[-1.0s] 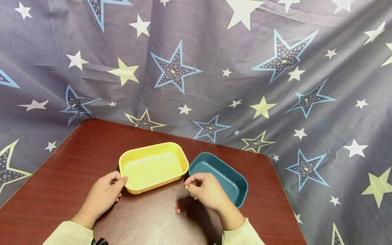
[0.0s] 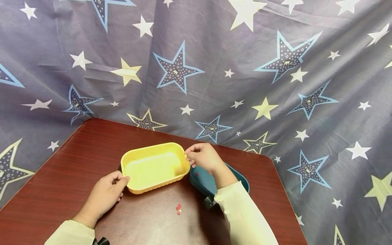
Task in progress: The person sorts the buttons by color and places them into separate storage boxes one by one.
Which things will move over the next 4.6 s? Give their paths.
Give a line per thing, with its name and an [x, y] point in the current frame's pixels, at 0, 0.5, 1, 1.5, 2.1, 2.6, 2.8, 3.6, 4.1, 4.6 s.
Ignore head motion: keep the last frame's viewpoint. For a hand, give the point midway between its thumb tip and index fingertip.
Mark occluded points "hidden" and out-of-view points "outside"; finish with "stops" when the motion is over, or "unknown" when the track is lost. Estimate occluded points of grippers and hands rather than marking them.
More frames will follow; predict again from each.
small red button: [179, 214] [179, 214] [179, 214] [179, 214] [179, 214] hidden hidden hidden hidden [183, 202]
right hand: [180, 154] [176, 156] [178, 158] [181, 179] [179, 205] [176, 214] [176, 214] [176, 215] [178, 214] [179, 203]

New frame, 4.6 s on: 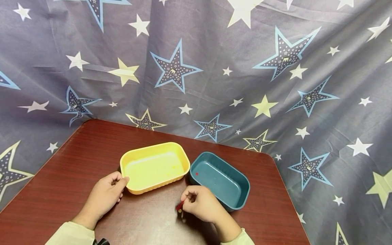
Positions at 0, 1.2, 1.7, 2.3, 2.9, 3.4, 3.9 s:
small red button: [183, 202] [204, 166] [202, 169] [198, 173] stops
right hand: [179, 203] [199, 166] [197, 164] [193, 172] [179, 201] [173, 208] [173, 208]

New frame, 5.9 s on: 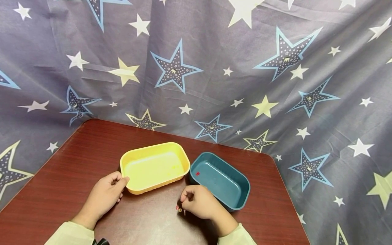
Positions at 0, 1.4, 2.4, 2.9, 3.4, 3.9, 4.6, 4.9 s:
small red button: [183, 203] [206, 164] [199, 173] stops
right hand: [178, 203] [200, 165] [199, 166] [193, 182] [181, 206] [176, 210] stops

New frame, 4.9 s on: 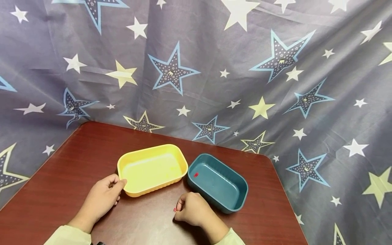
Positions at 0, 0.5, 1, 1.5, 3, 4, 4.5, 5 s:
small yellow button: hidden hidden hidden [178, 209] [174, 160] hidden hidden hidden
right hand: [173, 214] [172, 215] [175, 214] [173, 209] [168, 162] [173, 189] [169, 209] [169, 210]

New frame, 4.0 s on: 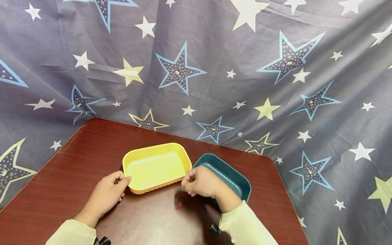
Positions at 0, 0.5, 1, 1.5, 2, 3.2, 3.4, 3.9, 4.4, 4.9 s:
small red button: [178, 208] [178, 208] [178, 208] [179, 208] [179, 208] [206, 166] [207, 164] [205, 167] [203, 170] [203, 170]
right hand: [178, 188] [173, 207] [173, 209] [175, 209] [177, 206] [200, 166] [200, 164] [200, 163] [200, 164] [187, 182]

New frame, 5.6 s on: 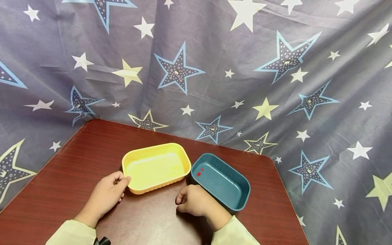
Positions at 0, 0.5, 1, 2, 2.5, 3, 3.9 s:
small red button: hidden hidden hidden hidden [180, 200] [195, 178] [196, 175]
right hand: [173, 206] [173, 208] [173, 209] [172, 209] [177, 199] [191, 178] [197, 169]

